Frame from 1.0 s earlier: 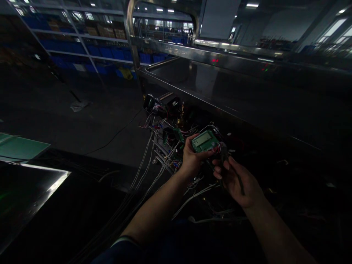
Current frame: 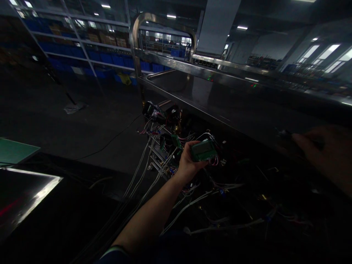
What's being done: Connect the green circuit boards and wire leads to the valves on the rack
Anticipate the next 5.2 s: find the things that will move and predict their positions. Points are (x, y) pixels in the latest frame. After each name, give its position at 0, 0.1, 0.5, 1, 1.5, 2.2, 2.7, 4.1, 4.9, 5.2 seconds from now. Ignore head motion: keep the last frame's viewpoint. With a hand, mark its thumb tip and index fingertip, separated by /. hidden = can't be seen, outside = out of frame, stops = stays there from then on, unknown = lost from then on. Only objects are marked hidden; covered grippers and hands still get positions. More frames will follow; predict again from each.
dark-handled pliers: (294, 139) (285, 135) stops
right hand: (291, 140)/(300, 146) (288, 144)/(278, 145) (211, 159)/(217, 152) (212, 160)/(217, 152) stops

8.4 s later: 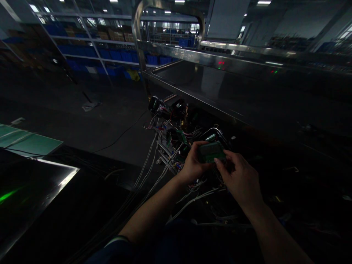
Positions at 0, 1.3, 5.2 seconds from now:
green circuit board with LCD and wire leads: (211, 152) (201, 145) hidden
left hand: (218, 165)/(207, 145) (191, 145)/(194, 142) unknown
right hand: (217, 159)/(221, 152) (231, 137)/(230, 130) (190, 131)/(186, 125)

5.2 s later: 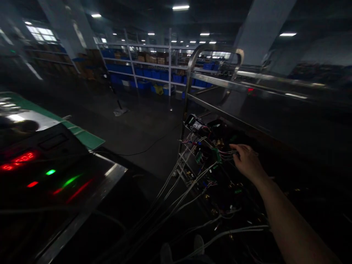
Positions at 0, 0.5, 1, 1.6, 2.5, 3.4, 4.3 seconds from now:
green circuit board with LCD and wire leads: (218, 156) (225, 152) (233, 148) (247, 153) (245, 154) stops

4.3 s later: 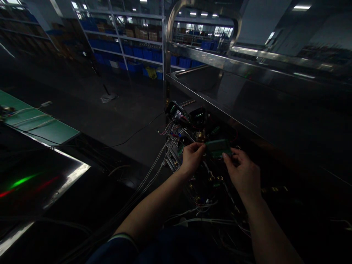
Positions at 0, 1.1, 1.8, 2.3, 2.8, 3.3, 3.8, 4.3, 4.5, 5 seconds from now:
green circuit board with LCD and wire leads: (218, 149) (218, 149) (217, 149) (200, 151) hidden hidden hidden hidden hidden hidden
green circuit board with LCD and wire leads: hidden hidden hidden hidden (190, 117) (190, 119) (187, 126) stops
left hand: (206, 145)/(206, 147) (207, 144)/(206, 147) (206, 144)/(206, 147) (195, 156)/(196, 155) (179, 110)/(182, 108) (183, 113)/(184, 112) (179, 126)/(178, 125) stops
right hand: (224, 152)/(228, 148) (223, 152)/(227, 148) (223, 152)/(226, 149) (215, 144)/(216, 143) (195, 115)/(196, 113) (190, 129)/(197, 121) (186, 130)/(195, 121) stops

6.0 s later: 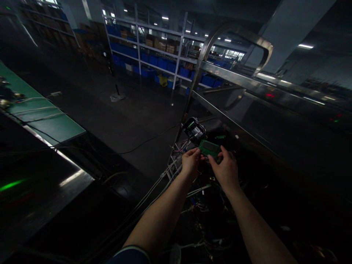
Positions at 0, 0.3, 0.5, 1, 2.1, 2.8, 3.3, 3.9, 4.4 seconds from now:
green circuit board with LCD and wire leads: (210, 149) (210, 149) (210, 149) (210, 150) (206, 144) (181, 136) (187, 136) stops
right hand: (210, 155)/(218, 145) (210, 155)/(219, 145) (210, 155)/(219, 145) (209, 155)/(219, 145) (206, 150)/(215, 144) (189, 140)/(195, 129) (190, 138)/(194, 134) stops

